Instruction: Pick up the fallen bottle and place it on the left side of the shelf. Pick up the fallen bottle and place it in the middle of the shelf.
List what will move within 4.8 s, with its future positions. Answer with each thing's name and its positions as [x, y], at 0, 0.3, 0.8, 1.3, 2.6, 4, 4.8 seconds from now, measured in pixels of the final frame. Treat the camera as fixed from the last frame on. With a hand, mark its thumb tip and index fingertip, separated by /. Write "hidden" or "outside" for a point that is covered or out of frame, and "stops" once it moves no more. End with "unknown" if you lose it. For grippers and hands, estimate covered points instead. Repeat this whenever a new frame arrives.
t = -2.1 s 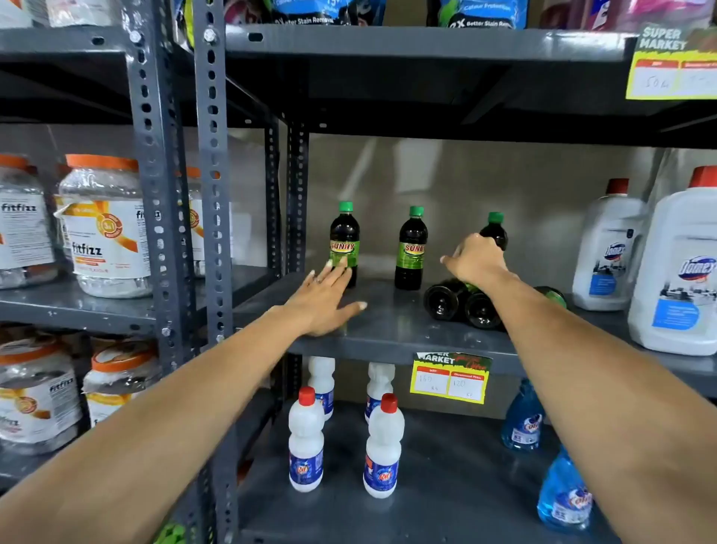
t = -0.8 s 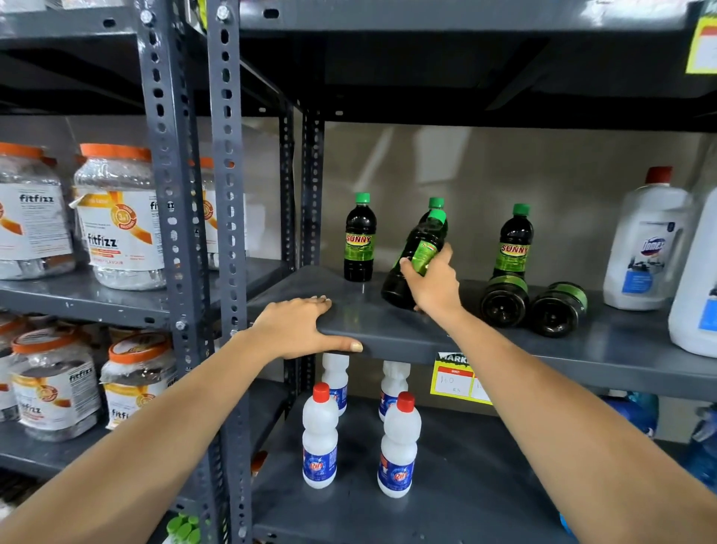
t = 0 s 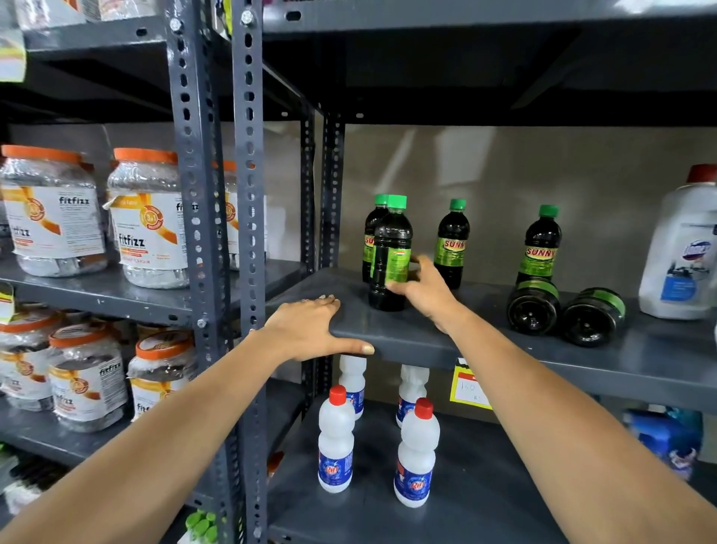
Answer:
dark Sunny bottle with green cap: [391, 256] [387, 254] [385, 254] [382, 254] [374, 254] stops
dark Sunny bottle with green cap: [533, 306] [533, 306] [533, 306] [533, 306] [533, 306] [483, 262] [465, 262]
left hand: [370, 349]/[339, 296] [369, 349]/[339, 294] [370, 342]/[336, 312] [369, 342]/[333, 321] [363, 342]/[337, 315] [444, 359]/[407, 315] [446, 359]/[407, 319]
right hand: [388, 286]/[403, 261] [379, 295]/[404, 257] [364, 293]/[393, 259] [372, 293]/[395, 263] [378, 291]/[409, 258] [457, 282]/[500, 248] [458, 297]/[472, 269]

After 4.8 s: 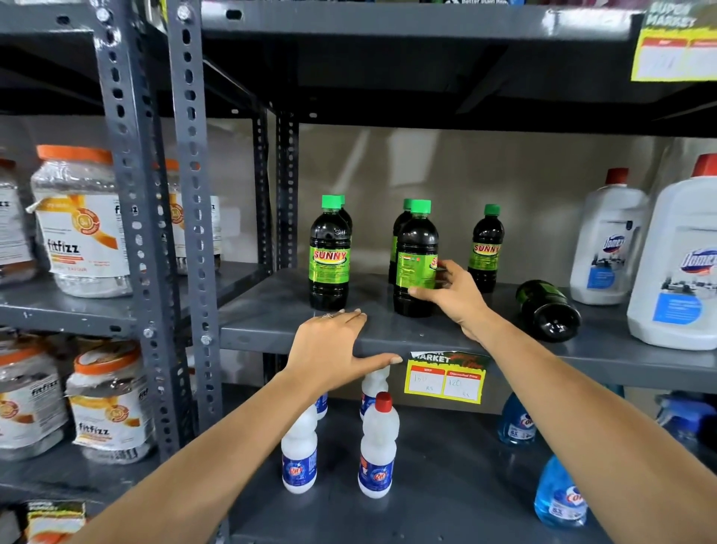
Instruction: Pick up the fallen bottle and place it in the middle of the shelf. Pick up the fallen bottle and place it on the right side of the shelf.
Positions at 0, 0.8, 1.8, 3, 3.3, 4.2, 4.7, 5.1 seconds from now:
dark Sunny bottle with green cap: [548, 310] [548, 310] [548, 310] [518, 266] [517, 266] [511, 264] [505, 264] [504, 265]
left hand: [398, 353]/[363, 317] [398, 355]/[362, 317] [403, 352]/[366, 314] [488, 361]/[473, 319] [488, 361]/[469, 318] [487, 360]/[462, 314] stops
right hand: [410, 294]/[424, 266] [407, 300]/[441, 257] [400, 296]/[415, 279] [503, 261]/[532, 263] [498, 275]/[535, 256] [496, 302]/[526, 269] [493, 301]/[518, 270] [489, 296]/[517, 266]

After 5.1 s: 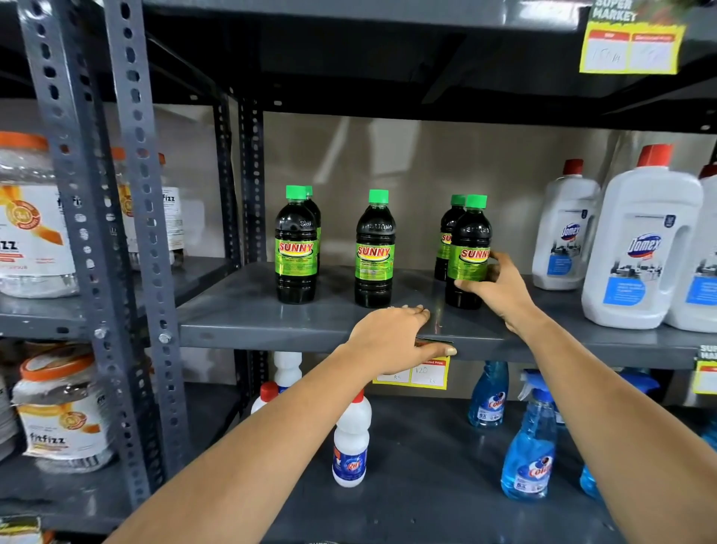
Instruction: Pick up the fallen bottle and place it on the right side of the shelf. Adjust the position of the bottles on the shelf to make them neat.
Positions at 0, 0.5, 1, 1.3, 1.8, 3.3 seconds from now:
left hand: [452, 345]/[429, 304] [460, 322]/[426, 328] [397, 297]/[356, 272] [404, 299]/[371, 278] [404, 300]/[371, 280] [300, 341]/[265, 291]
right hand: [455, 285]/[481, 254] [454, 284]/[474, 265] [463, 285]/[484, 268] [470, 288]/[490, 270] [469, 288]/[489, 269] [281, 286]/[297, 272]

